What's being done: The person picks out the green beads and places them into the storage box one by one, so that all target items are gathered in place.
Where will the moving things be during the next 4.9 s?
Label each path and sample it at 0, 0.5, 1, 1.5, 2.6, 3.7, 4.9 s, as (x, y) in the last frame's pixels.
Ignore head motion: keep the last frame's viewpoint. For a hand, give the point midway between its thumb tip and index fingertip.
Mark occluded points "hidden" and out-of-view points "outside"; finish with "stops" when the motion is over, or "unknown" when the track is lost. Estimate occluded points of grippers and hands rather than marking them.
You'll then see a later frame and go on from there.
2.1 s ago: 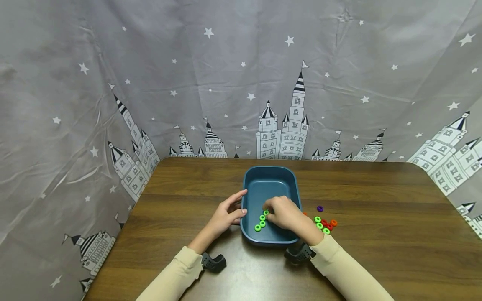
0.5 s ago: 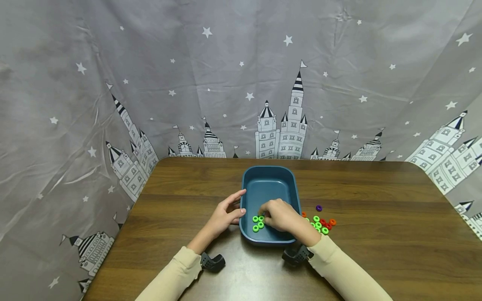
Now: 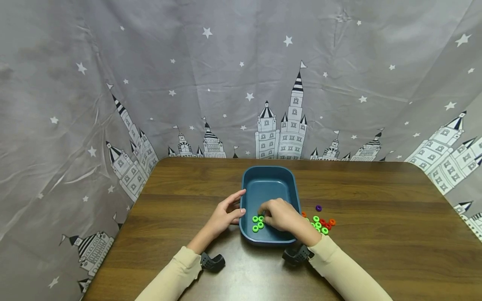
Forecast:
green ring bead: (306, 221) (306, 221) (306, 221) (306, 221) (306, 221) (308, 216) (291, 195)
right hand: (252, 216) (265, 196) (299, 201) (298, 214) (297, 222) (299, 215) (281, 195)

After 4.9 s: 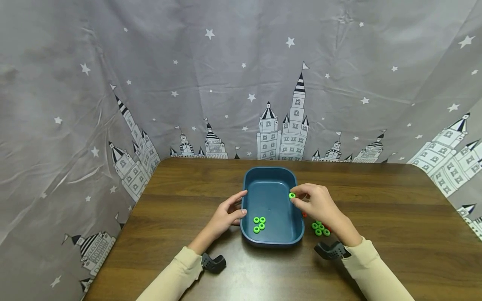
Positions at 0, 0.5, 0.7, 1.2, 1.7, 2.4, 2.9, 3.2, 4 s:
green ring bead: (292, 196) (273, 201) (268, 206) (266, 213) (268, 217) stops
right hand: (282, 196) (262, 202) (257, 206) (257, 214) (260, 217) (259, 219) (259, 219) (259, 219) (256, 210)

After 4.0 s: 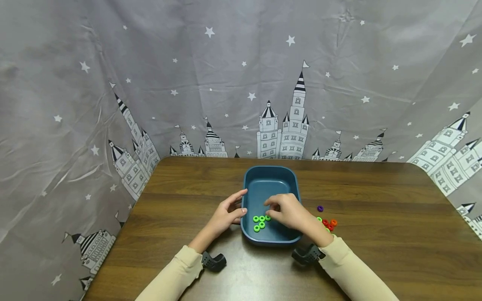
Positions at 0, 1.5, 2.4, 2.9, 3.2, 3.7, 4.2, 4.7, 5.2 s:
green ring bead: hidden (319, 220) (318, 219) (317, 216) (316, 216) (317, 215) (316, 202) (301, 195) (280, 199)
right hand: (256, 209) (308, 213) (308, 217) (307, 217) (306, 217) (306, 215) (305, 203) (290, 196) (269, 199)

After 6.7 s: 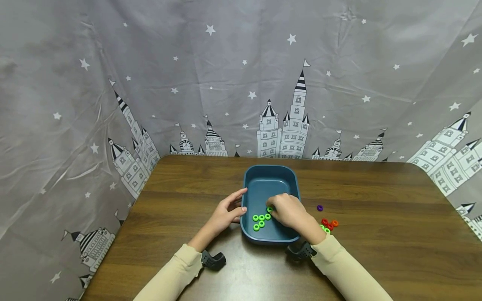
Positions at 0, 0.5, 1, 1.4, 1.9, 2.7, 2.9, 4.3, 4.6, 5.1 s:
right hand: (261, 210) (263, 212) (262, 212) (262, 212) (261, 203) (301, 200) (304, 209) (303, 223) stops

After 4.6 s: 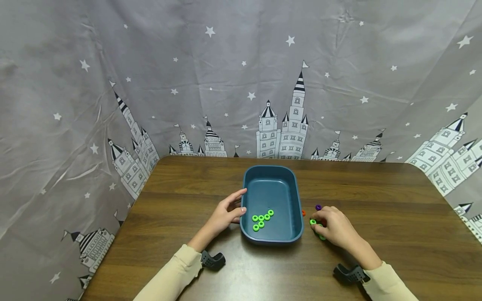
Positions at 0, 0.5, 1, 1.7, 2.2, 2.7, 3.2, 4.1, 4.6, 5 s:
green ring bead: (313, 222) (313, 219) (315, 207) (299, 195) (281, 194) (267, 200) (267, 204) (271, 206) stops
right hand: (302, 222) (303, 220) (305, 207) (288, 196) (271, 195) (257, 200) (257, 204) (265, 207) stops

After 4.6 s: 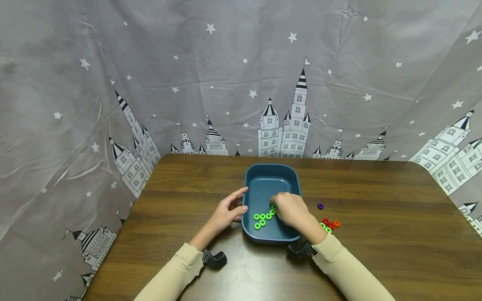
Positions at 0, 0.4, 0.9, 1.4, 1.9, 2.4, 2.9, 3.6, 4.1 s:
right hand: (266, 206) (265, 206) (265, 206) (270, 192) (301, 196) (311, 212) (313, 222) (309, 222) (307, 222)

